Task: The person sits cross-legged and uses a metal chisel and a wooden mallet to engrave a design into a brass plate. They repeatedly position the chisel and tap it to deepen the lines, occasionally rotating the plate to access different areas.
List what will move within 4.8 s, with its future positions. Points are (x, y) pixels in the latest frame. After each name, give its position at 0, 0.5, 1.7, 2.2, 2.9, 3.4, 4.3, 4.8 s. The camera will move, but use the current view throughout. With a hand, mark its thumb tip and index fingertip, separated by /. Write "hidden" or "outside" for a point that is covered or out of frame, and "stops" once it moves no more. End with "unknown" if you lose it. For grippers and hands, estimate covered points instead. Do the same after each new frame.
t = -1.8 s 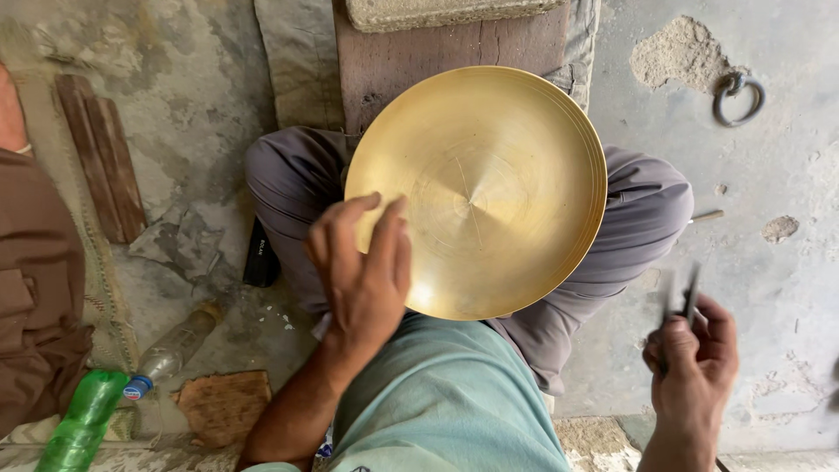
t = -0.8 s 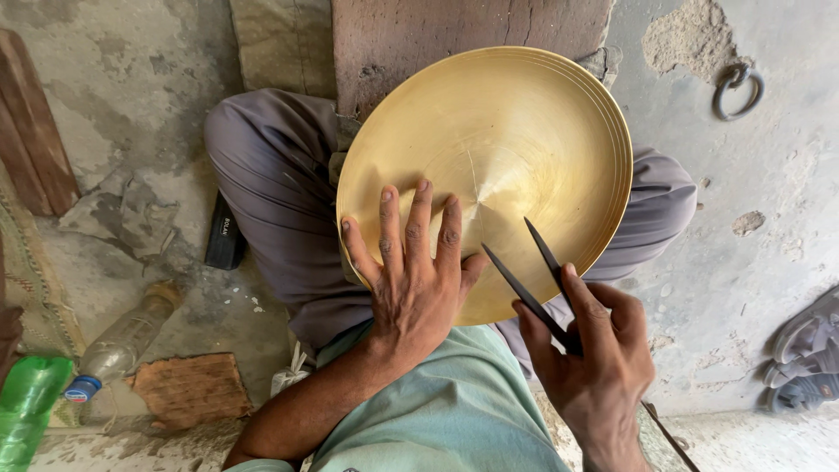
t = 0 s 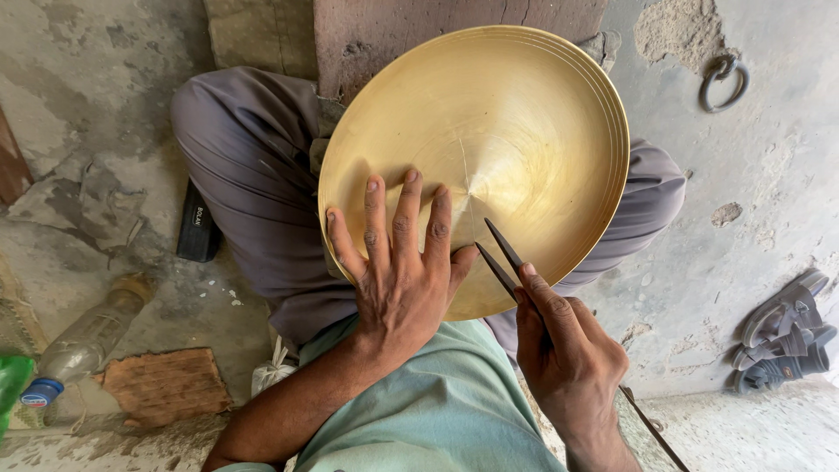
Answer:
dark metal two-pronged divider tool: (511, 270) (502, 276) (537, 348) (458, 365) (440, 303) (502, 279) (525, 286) (526, 294)
wooden mallet stick: hidden hidden hidden hidden (518, 322) (668, 261) (757, 328) (657, 302)
left hand: (470, 244)/(440, 193) (463, 250)/(434, 200) (516, 381)/(529, 348) (449, 380)/(437, 331) (428, 345)/(440, 301) (480, 295)/(488, 256) (487, 295)/(523, 267) (476, 295)/(524, 272)
right hand: (523, 300)/(530, 267) (509, 300)/(518, 264) (546, 396)/(547, 392) (667, 389)/(664, 372) (539, 284)/(545, 265) (633, 294)/(661, 285) (674, 350)/(722, 323) (653, 333)/(701, 322)

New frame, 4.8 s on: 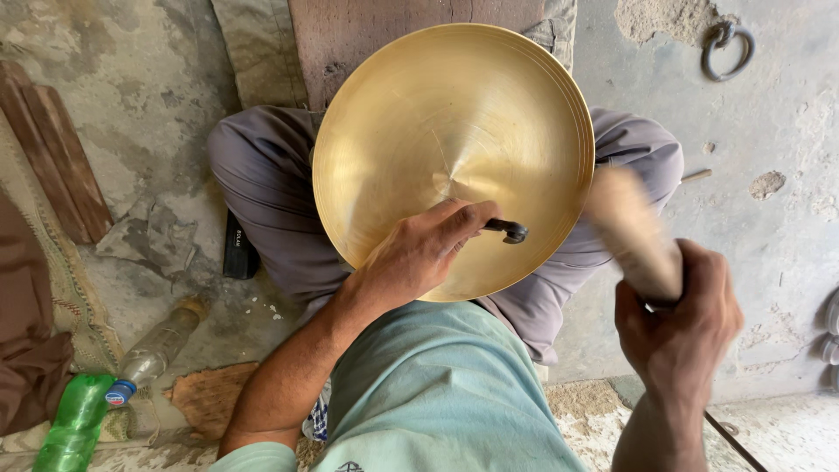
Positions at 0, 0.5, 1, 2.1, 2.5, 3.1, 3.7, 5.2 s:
round brass plate: (454, 163) (454, 163) (454, 163) (454, 163) (454, 163) (454, 163) (455, 145) (443, 147)
dark metal two-pronged divider tool: (503, 228) (516, 249) (474, 241) (493, 248) (499, 256) (450, 227) (467, 201) (441, 210)
wooden mallet stick: (637, 239) (500, 306) stops
left hand: (465, 238)/(495, 206) (480, 228)/(525, 221) (453, 256)/(463, 212) (441, 222)/(464, 222) (433, 223)/(458, 226) (369, 171)/(376, 135) (302, 147)/(305, 111) (281, 142)/(274, 111)
right hand: (629, 261)/(671, 244) (549, 267)/(534, 241) (484, 278)/(491, 231) (483, 253)/(477, 240) (500, 255)/(484, 238) (468, 235)/(459, 240) (490, 197)/(481, 212) (469, 243)/(443, 211)

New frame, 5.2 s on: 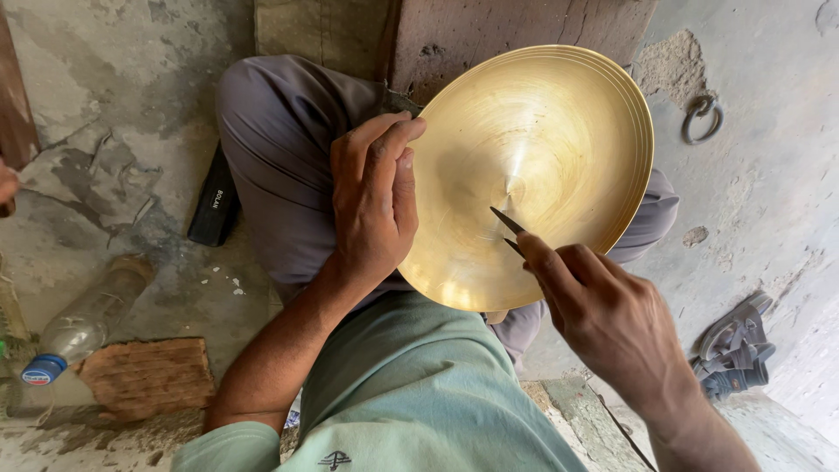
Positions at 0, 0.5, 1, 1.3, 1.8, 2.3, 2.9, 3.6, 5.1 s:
dark metal two-pronged divider tool: (522, 241) (507, 240) (505, 241) (508, 239) (520, 232) (508, 232) (511, 228) (559, 242) (573, 282)
left hand: (407, 153)/(415, 123) (406, 151)/(414, 120) (405, 150)/(414, 120) (405, 149)/(416, 119) (406, 149)/(417, 119) (407, 148)/(419, 118) (410, 148)/(421, 118) (412, 145)/(425, 118) (438, 246)/(416, 205)
right hand: (543, 276)/(527, 244) (551, 272)/(490, 233) (539, 274)/(482, 229) (547, 267)/(487, 228) (551, 274)/(511, 228) (547, 265)/(494, 230) (549, 261)/(494, 225) (541, 265)/(555, 211) (546, 293)/(598, 257)

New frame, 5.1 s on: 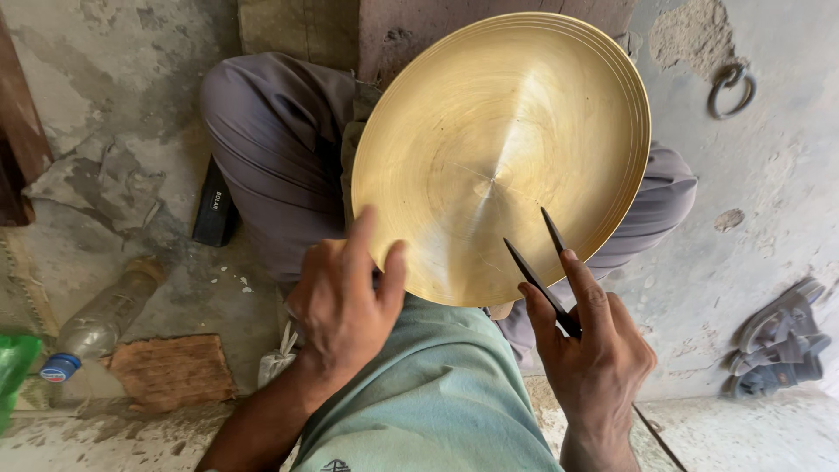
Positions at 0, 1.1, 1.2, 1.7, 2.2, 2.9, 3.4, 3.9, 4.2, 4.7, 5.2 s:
dark metal two-pronged divider tool: (551, 278) (532, 264) (536, 262) (535, 241) (537, 253) (533, 258) (521, 241) (537, 269) (530, 266) (527, 264) (533, 245)
left hand: (404, 244)/(370, 204) (488, 249)/(479, 178) (486, 249)/(479, 179) (483, 252)/(477, 179) (479, 247)/(477, 176) (482, 246)/(474, 172) (461, 224)/(449, 180) (386, 152)/(359, 102) (384, 204)/(363, 163) (484, 241)/(472, 175) (482, 236)/(466, 175)
right hand: (524, 289)/(575, 251) (508, 285)/(550, 243) (510, 279)/(549, 234) (519, 265)/(535, 207) (511, 270)/(560, 224) (507, 273)/(563, 235) (500, 258)/(548, 211) (513, 283)/(559, 243) (509, 285)/(548, 247) (510, 284)/(544, 245) (511, 264)/(532, 213)

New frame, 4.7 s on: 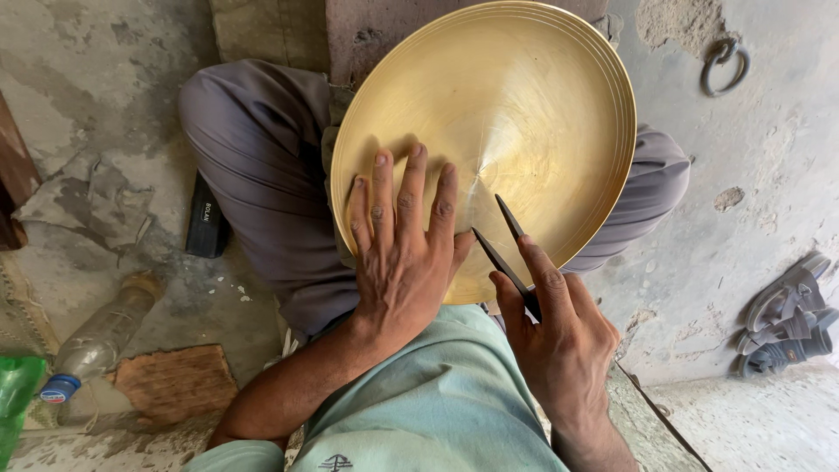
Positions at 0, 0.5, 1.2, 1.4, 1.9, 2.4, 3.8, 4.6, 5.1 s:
dark metal two-pronged divider tool: (513, 258) (517, 238) (518, 244) (516, 248) (513, 252) (498, 232) (540, 256) (524, 263) (525, 256)
left hand: (469, 237)/(449, 169) (466, 232)/(443, 170) (468, 227)/(443, 167) (469, 227)/(444, 166) (465, 225)/(440, 167) (458, 224)/(434, 171) (329, 161)/(314, 118) (412, 272)/(397, 221) (473, 234)/(460, 164)
right hand: (496, 280)/(528, 238) (496, 260)/(514, 205) (498, 263)/(544, 215) (495, 264)/(547, 224) (488, 266)/(545, 228) (480, 252)/(524, 209) (512, 272)/(566, 228) (499, 278)/(545, 238) (506, 272)/(545, 234)

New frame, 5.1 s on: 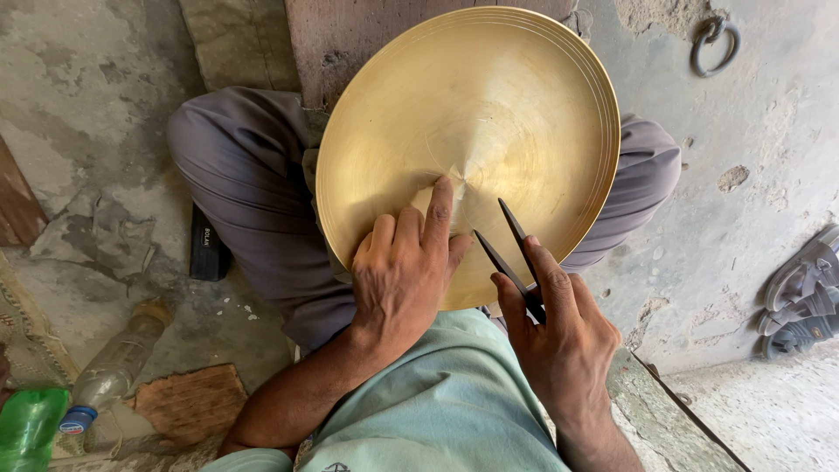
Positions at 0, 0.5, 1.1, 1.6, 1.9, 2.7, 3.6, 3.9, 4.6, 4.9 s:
round brass plate: (468, 159) (468, 159) (468, 159) (468, 159) (468, 159) (468, 159) (464, 169) (463, 173) (457, 176) (457, 176)
dark metal two-pronged divider tool: (516, 264) (514, 260) (511, 226) (525, 247) (519, 248) (508, 237) (508, 256) (546, 247) (503, 278) (501, 273)
left hand: (464, 243)/(443, 176) (470, 239)/(441, 176) (469, 233)/(438, 173) (469, 233)/(439, 166) (469, 235)/(440, 168) (444, 234)/(419, 202) (323, 142)/(278, 97) (340, 240)/(333, 197) (454, 254)/(422, 187) (453, 253)/(418, 186)
right hand: (499, 280)/(534, 240) (495, 278)/(528, 233) (503, 252)/(509, 189) (500, 263)/(554, 214) (498, 265)/(546, 215) (496, 261)/(526, 214) (493, 278)/(517, 236) (521, 266)/(555, 213) (488, 299)/(516, 252) (483, 294)/(510, 246)

